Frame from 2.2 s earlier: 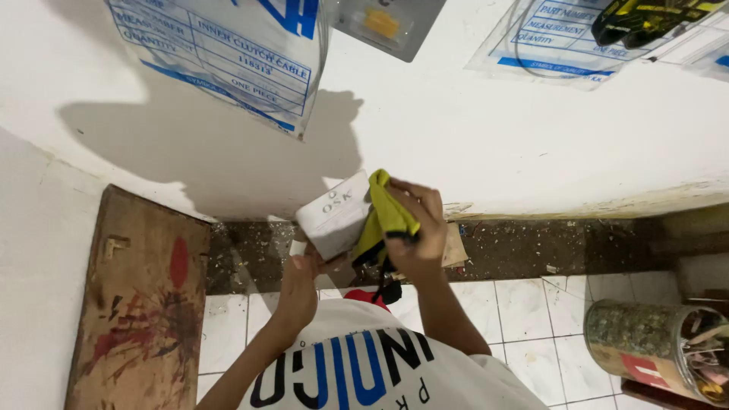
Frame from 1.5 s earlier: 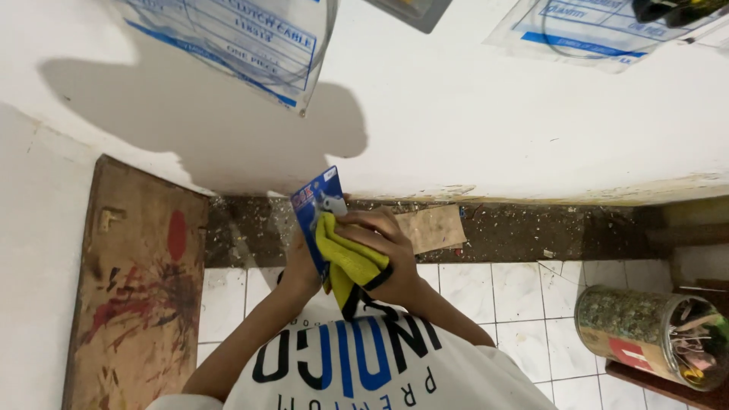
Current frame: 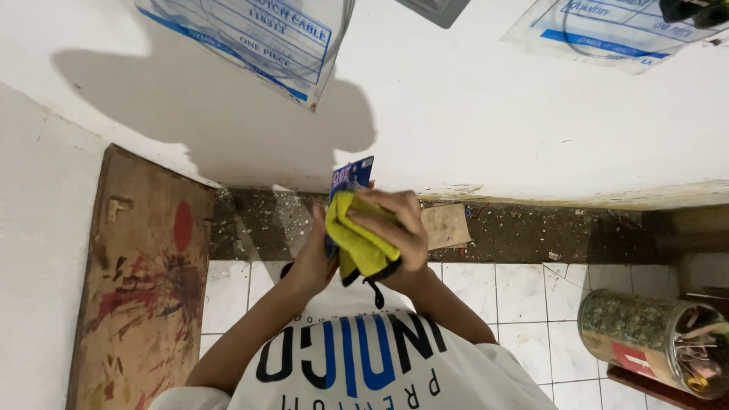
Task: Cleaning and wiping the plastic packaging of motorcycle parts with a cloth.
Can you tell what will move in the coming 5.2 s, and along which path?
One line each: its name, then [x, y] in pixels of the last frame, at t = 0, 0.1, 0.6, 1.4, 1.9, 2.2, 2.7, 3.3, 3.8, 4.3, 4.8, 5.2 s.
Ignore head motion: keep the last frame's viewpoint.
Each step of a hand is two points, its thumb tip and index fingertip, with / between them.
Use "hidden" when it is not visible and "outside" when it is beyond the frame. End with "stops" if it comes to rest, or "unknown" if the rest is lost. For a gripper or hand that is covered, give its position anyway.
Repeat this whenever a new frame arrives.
yellow cloth with black trim: [359, 237] [356, 246] [341, 265] [369, 239] [388, 218] [383, 218] [371, 234] [375, 230] [370, 234] [354, 267] [350, 279] [354, 258]
blue OSK brake pad pack: [349, 194] [344, 195] [329, 191] [350, 196] [338, 203] [346, 201] [335, 196] [304, 183] [294, 186] [293, 185] [298, 188] [305, 186]
left hand: [315, 205]/[361, 198] [317, 200]/[361, 186] [284, 189]/[341, 166] [311, 210]/[351, 205] [295, 211]/[334, 200] [308, 214]/[345, 208] [291, 207]/[351, 183] [256, 208]/[322, 151] [251, 229]/[310, 150] [256, 236]/[304, 151] [251, 232]/[311, 152] [265, 233]/[327, 153]
right hand: [337, 238]/[352, 213] [329, 251]/[344, 227] [327, 272]/[328, 249] [351, 235]/[360, 216] [367, 208]/[382, 187] [367, 209]/[380, 189] [345, 255]/[359, 216] [358, 227]/[366, 201] [355, 245]/[363, 217] [349, 287]/[340, 246] [340, 293]/[332, 263] [363, 249]/[357, 238]

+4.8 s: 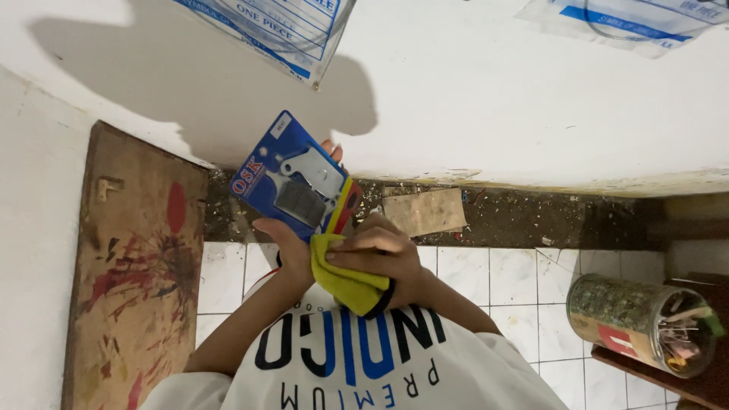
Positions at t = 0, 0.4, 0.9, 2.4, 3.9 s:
yellow cloth with black trim: [349, 277] [353, 253] [354, 247] [371, 232] hidden
blue OSK brake pad pack: [296, 181] [304, 180] [318, 188] [344, 206] hidden
left hand: [247, 228]/[309, 143] [262, 230]/[326, 144] [275, 223]/[329, 196] [318, 236]/[344, 232] unknown
right hand: [337, 290]/[330, 260] [362, 244]/[356, 234] [335, 251]/[345, 228] [353, 228]/[371, 199] unknown

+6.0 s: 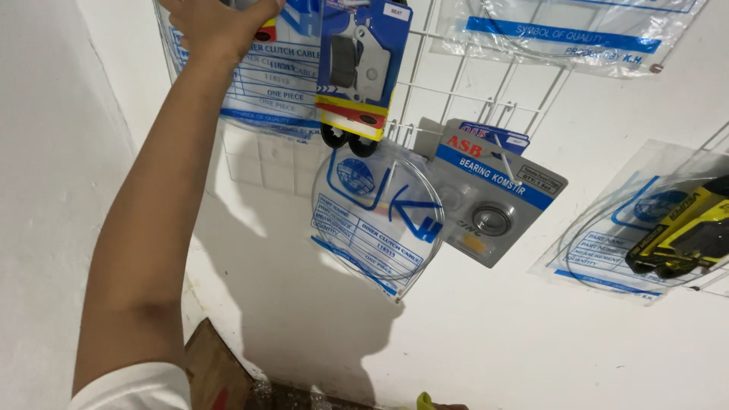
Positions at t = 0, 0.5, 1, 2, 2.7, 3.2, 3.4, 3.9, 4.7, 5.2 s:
blue OSK brake pad pack: [248, 16] [194, 19] [118, 136] [424, 367] [441, 362] [456, 364] [450, 367] [438, 365] [439, 359] [440, 366]
left hand: [278, 11]/outside [223, 5]/outside [155, 129]/[152, 114] [404, 383]/[398, 359] [418, 400]/[432, 394] [426, 397]/[441, 380] [422, 404]/[433, 377] [411, 398]/[430, 375] [407, 383]/[437, 367] [410, 392]/[429, 371]

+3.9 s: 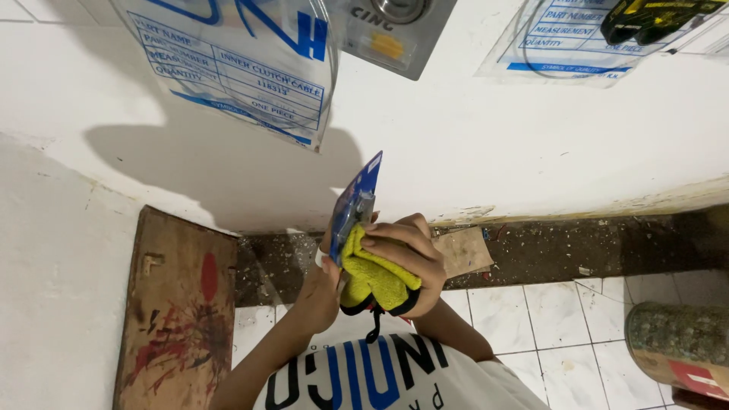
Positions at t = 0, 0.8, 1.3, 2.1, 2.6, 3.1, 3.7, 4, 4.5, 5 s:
yellow cloth with black trim: [375, 273] [367, 278] [368, 281] [369, 284] [372, 286] [370, 247] [362, 275] [368, 275] [383, 259] [377, 245]
blue OSK brake pad pack: [354, 212] [346, 212] [356, 214] [359, 206] [350, 216] [337, 214] [327, 212] [333, 208] [324, 208] [343, 216]
left hand: [328, 254]/[353, 220] [309, 249]/[354, 214] [322, 251]/[352, 216] [324, 257]/[346, 215] [317, 260]/[338, 221] [304, 247]/[327, 241] [299, 246]/[336, 228] [298, 241]/[341, 226] [283, 236]/[326, 211] [299, 238]/[335, 223]
right hand: [352, 270]/[367, 240] [346, 283]/[356, 250] [343, 278]/[357, 257] [352, 264]/[356, 234] [353, 273]/[351, 242] [367, 230]/[370, 199] [350, 266]/[358, 236] [356, 263]/[362, 234] [367, 267]/[366, 233] [354, 260]/[360, 226]

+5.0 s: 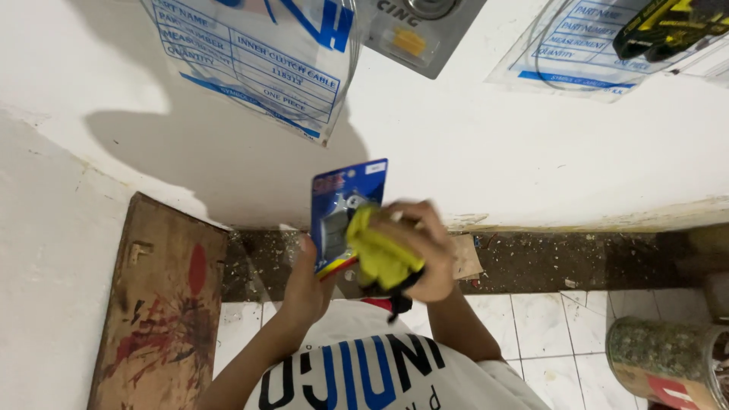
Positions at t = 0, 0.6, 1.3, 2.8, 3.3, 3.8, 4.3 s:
yellow cloth with black trim: [382, 252] [365, 277] [374, 246] [358, 277] [357, 283] [382, 250] [372, 264]
left hand: [299, 238]/[335, 224] [296, 233]/[340, 218] [312, 233]/[353, 233] [317, 236]/[358, 233] [306, 240]/[359, 224] [334, 256]/[343, 248] [317, 253]/[335, 241]
right hand: [356, 265]/[365, 231] [343, 283]/[344, 251] [359, 247]/[365, 212] [341, 281]/[352, 247] [335, 270]/[347, 245] [359, 250]/[371, 223] [354, 255]/[362, 230]

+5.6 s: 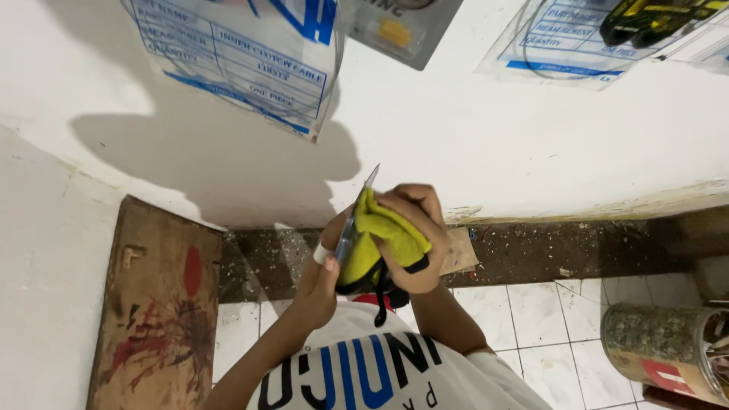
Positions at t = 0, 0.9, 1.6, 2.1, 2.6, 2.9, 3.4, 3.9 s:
yellow cloth with black trim: [380, 243] [390, 254] [384, 285] [392, 268] [382, 302] [388, 270] [381, 286] [375, 312]
blue OSK brake pad pack: [355, 220] [338, 229] [343, 217] [321, 220] [316, 219] [314, 222] stops
left hand: [334, 253]/[354, 213] [339, 277]/[336, 257] [350, 271]/[327, 244] [294, 266]/[337, 195] [299, 272]/[330, 195] [301, 275]/[326, 197] [296, 277]/[323, 195] [290, 271]/[326, 196]
right hand: [367, 237]/[374, 203] [373, 246]/[388, 222] [369, 273]/[380, 247] [365, 274]/[378, 248] [367, 292]/[371, 265] [373, 276]/[375, 242] [372, 279]/[374, 245] [361, 306]/[356, 279]

